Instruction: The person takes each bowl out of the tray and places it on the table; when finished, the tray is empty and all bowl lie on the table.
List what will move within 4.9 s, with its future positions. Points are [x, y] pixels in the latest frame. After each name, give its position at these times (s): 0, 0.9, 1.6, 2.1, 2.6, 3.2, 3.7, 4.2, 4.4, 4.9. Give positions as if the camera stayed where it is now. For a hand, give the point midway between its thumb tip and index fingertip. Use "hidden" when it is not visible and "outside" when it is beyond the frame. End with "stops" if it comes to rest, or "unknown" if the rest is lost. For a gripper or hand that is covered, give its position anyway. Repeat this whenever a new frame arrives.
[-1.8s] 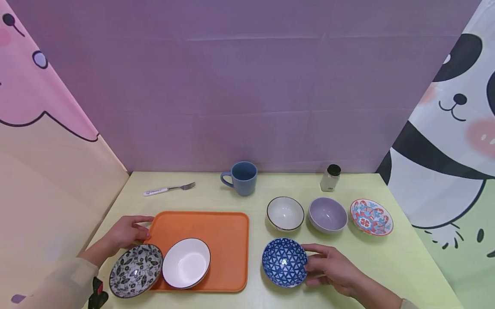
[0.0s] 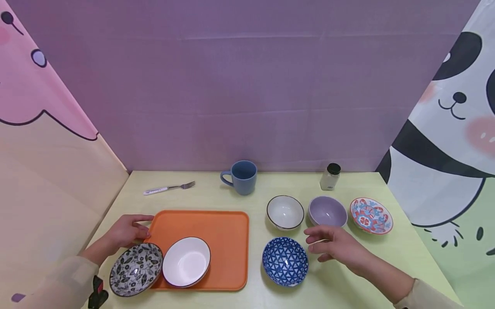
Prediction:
large white bowl with dark rim: [186, 262] [186, 262] [186, 262] [186, 262] [186, 262] [186, 262] [186, 262] [187, 261] [188, 261] [197, 253]
right hand: [297, 238] [241, 235] [209, 249] [198, 252] [197, 252] [195, 254] [197, 249] [198, 248] [200, 247] [209, 238]

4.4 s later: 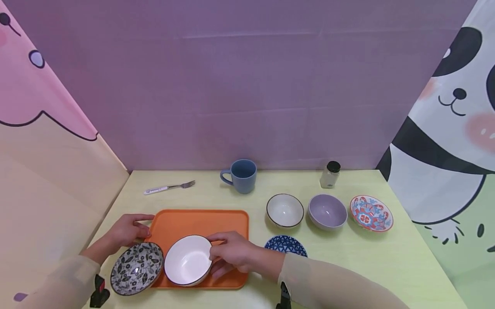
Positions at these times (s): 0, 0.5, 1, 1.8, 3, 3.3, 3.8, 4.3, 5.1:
large white bowl with dark rim: [189, 260] [196, 251] [216, 243] [265, 223] [328, 238] [333, 245] [336, 255] [337, 258] [335, 259]
right hand: [200, 245] [209, 237] [228, 229] [276, 216] [336, 232] [339, 238] [343, 249] [344, 252] [344, 254]

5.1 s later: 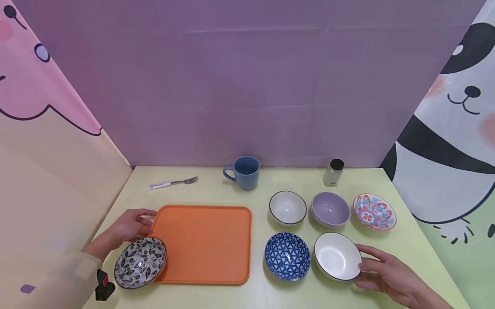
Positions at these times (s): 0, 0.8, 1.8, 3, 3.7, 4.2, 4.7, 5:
right hand: [346, 252] [344, 252] [325, 230] [237, 222] [192, 244] [175, 249] [161, 249] [158, 251]

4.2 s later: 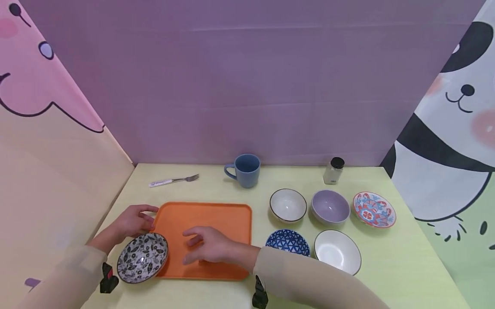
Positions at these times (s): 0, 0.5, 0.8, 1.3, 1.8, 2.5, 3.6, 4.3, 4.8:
black-and-white floral bowl: [142, 258] [142, 258] [142, 258] [142, 258] [143, 258] [148, 257] [166, 262] [186, 261] [208, 244]
right hand: [177, 245] [163, 245] [160, 247] [159, 248] [153, 247] [159, 247] [177, 251] [198, 247] [220, 232]

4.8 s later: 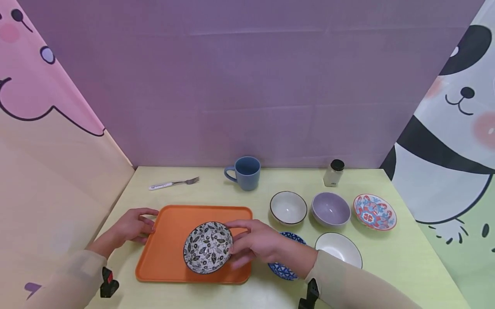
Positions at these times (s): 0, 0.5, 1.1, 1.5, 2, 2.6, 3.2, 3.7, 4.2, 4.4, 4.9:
black-and-white floral bowl: [208, 247] [228, 236] [262, 226] [291, 222] [320, 224] [361, 230] [388, 244] [394, 253] [392, 260] stops
right hand: [220, 235] [239, 226] [273, 219] [300, 216] [330, 218] [374, 229] [402, 244] [407, 254] [404, 261] [403, 263] [404, 268]

